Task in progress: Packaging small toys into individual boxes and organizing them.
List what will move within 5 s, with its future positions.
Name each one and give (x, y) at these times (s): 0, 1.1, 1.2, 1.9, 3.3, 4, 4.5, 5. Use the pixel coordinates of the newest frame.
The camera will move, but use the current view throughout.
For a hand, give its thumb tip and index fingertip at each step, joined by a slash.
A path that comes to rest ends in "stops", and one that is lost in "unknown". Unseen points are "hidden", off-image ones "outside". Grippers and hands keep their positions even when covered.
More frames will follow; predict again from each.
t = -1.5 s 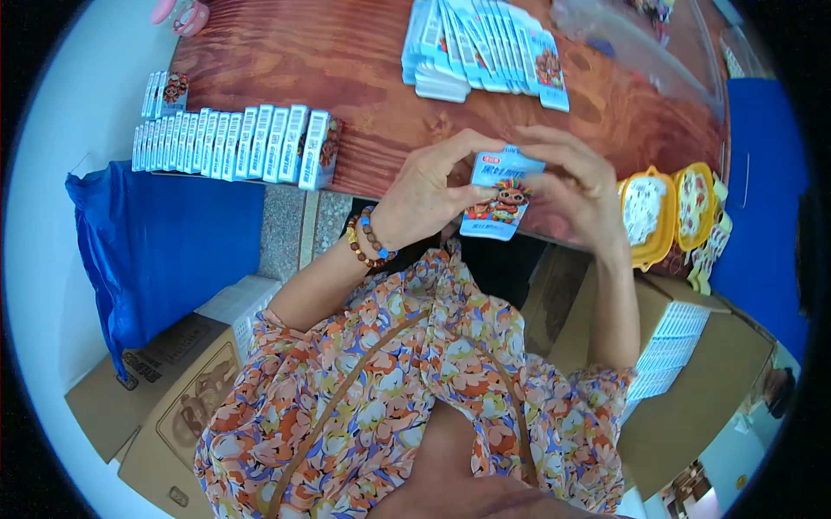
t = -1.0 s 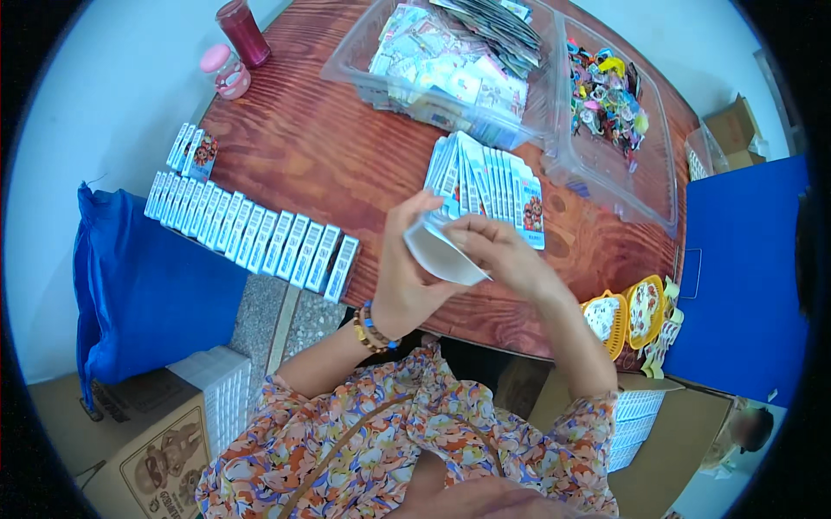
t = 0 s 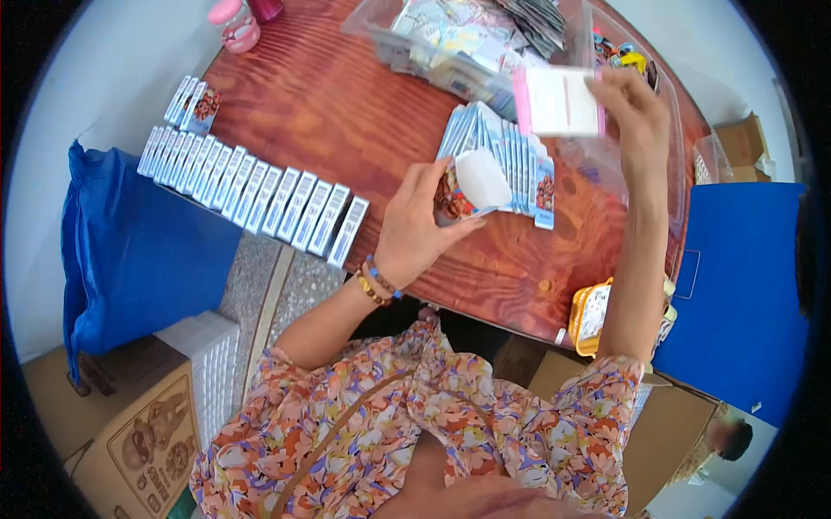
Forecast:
blue cartoon toy box: (465, 191) (529, 287) (528, 288) (532, 292) (580, 345) (598, 314) (600, 304) (592, 276)
pink-edged card: (560, 101) (566, 302) (566, 302) (567, 306) (607, 361) (621, 339) (630, 323) (619, 290)
small white packet: hidden hidden hidden (597, 310) (610, 332) (616, 319) hidden hidden
left hand: (477, 222)/(447, 157) (515, 310)/(534, 251) (516, 313)/(536, 254) (517, 316)/(539, 259) (556, 361)/(598, 326) (576, 331)/(617, 291) (578, 324)/(612, 278) (573, 298)/(600, 248)
right hand: (592, 84)/(586, 81) (591, 308)/(599, 307) (590, 307)/(598, 307) (603, 308)/(601, 309) (615, 334)/(616, 312) (618, 332)/(622, 310) (633, 288)/(640, 284) (655, 299)/(652, 296)

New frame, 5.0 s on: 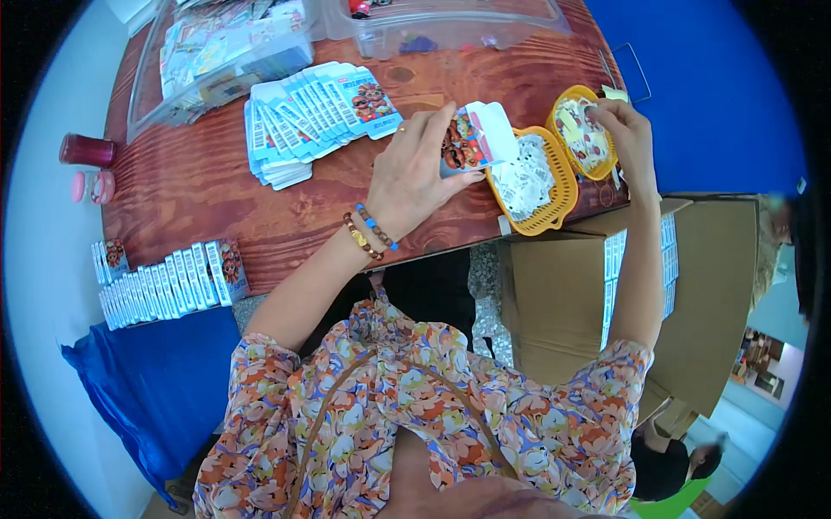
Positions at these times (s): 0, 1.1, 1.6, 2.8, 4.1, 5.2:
blue cartoon toy box: (471, 140) (432, 182) (431, 199) (423, 176) (356, 178) (360, 236)
pink-edged card: (480, 136) (442, 180) (440, 192) (431, 173) (368, 162) hidden
dark purple toy: (418, 45) (418, 45) (406, 30) outside (363, 169) hidden
small shiny trinket: hidden (481, 38) (481, 38) outside hidden hidden
left hand: (472, 177)/(452, 106) (440, 218)/(416, 144) (431, 235)/(413, 156) (428, 211)/(401, 142) (393, 199)/(328, 150) (357, 240)/(348, 202)
right hand: (593, 113)/(589, 111) (438, 47)/(441, 39) (421, 25)/(412, 20) outside (424, 185)/(417, 153) (393, 203)/(379, 185)

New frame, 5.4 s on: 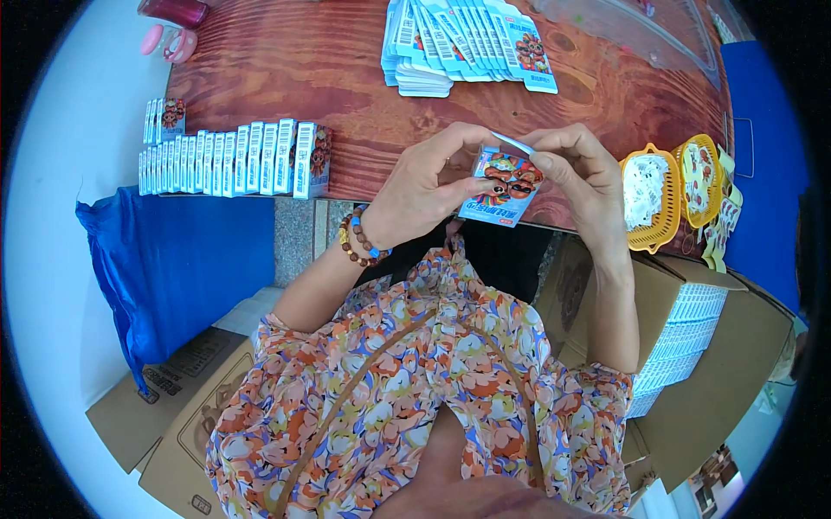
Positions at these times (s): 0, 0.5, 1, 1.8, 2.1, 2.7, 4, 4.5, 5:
blue cartoon toy box: (503, 184) (499, 193) (495, 193) (402, 145) (335, 143) (327, 147) stops
blue cartoon toy box: (530, 53) (530, 53) (530, 53) (530, 53) (527, 53) (470, 132) (495, 169) (487, 183) (487, 195)
left hand: (491, 190)/(493, 145) (489, 197)/(485, 136) (482, 189)/(494, 146) (404, 164)/(409, 129) (331, 145)/(332, 111) (453, 140)/(410, 81) (488, 182)/(474, 129) (475, 193)/(480, 137) (476, 200)/(480, 140)
right hand: (538, 158)/(532, 143) (535, 168)/(521, 150) (526, 183)/(516, 153) (519, 143)/(525, 97) (540, 91)/(547, 53) (525, 180)/(512, 154) (530, 156)/(526, 133) (526, 169)/(515, 155) (527, 156)/(514, 148)

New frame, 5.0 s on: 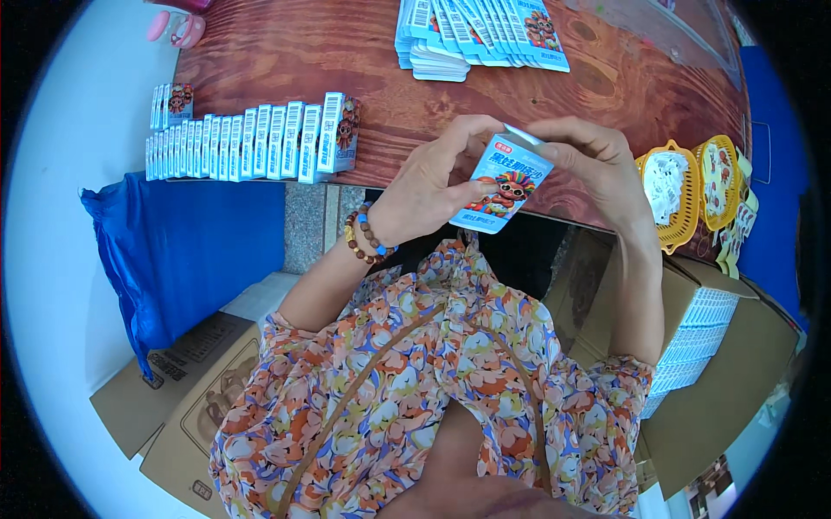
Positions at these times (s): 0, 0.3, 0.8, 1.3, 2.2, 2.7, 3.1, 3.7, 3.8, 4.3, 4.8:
blue cartoon toy box: (503, 184) (502, 183) (500, 183) (500, 189) (498, 210) (492, 207) (501, 217) (505, 214) (502, 219) (479, 110) (434, 119)
left hand: (491, 189)/(496, 126) (492, 190)/(488, 121) (494, 190)/(501, 123) (494, 193)/(508, 128) (494, 210)/(512, 148) (493, 211)/(510, 156) (498, 214)/(511, 163) (505, 202)/(517, 169) (507, 205)/(520, 172) (520, 169)/(457, 54) (483, 171)/(432, 97)
right hand: (544, 145)/(532, 136) (540, 154)/(526, 134) (538, 165)/(524, 136) (547, 168)/(536, 140) (557, 183)/(541, 161) (542, 190)/(528, 170) (535, 206)/(528, 170) (536, 193)/(531, 161) (537, 199)/(532, 171) (508, 104)/(495, 102) outside

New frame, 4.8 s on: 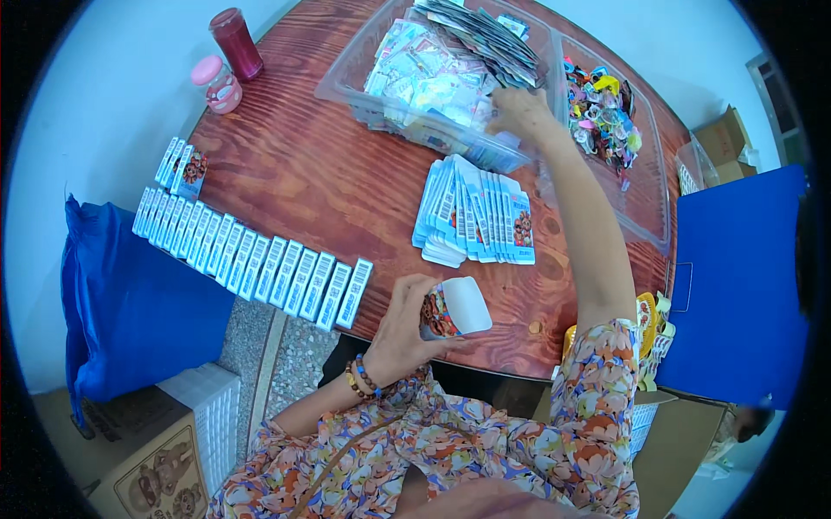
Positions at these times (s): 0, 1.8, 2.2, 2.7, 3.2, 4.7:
blue cartoon toy box: (451, 310) (488, 301) (496, 309) (499, 325) (509, 329) (553, 339)
lavender scalloped card: (500, 119) (530, 329) (523, 327) (516, 325) (525, 331) hidden
small white packet: hidden hidden hidden hidden (597, 342) (572, 353)
left hand: (461, 339)/(437, 278) (487, 326)/(483, 265) (487, 336)/(492, 275) (491, 354)/(496, 297) (498, 358)/(508, 297) (533, 362)/(552, 309)
right hand: (494, 124)/(503, 109) (550, 295)/(549, 294) (527, 289)/(528, 285) (586, 342)/(591, 339) (599, 337)/(598, 335) (580, 354)/(584, 325)

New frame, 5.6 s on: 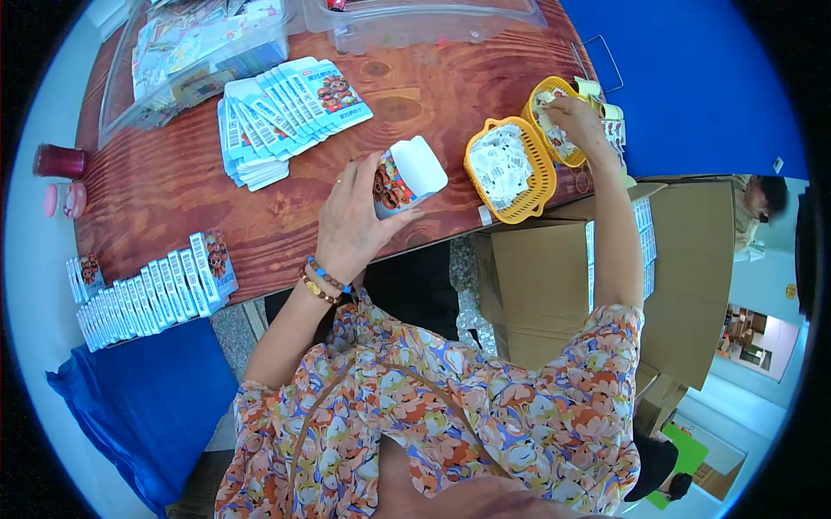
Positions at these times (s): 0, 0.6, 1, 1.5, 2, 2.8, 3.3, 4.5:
blue cartoon toy box: (404, 178) (400, 165) (413, 178) (418, 199) (414, 189) (424, 201) (407, 173) (370, 171)
yellow cord with blue pendant: hidden hidden hidden outside outside outside outside (378, 166)
left hand: (420, 212)/(383, 155) (417, 194)/(376, 136) (426, 212)/(391, 143) (426, 232)/(400, 154) (421, 218)/(399, 153) (420, 225)/(403, 169) (424, 205)/(381, 140) (384, 204)/(333, 148)
right hand: (550, 114)/(553, 109) (418, 162)/(405, 142) outside outside outside (438, 46)/(437, 41) outside (404, 148)/(388, 126)

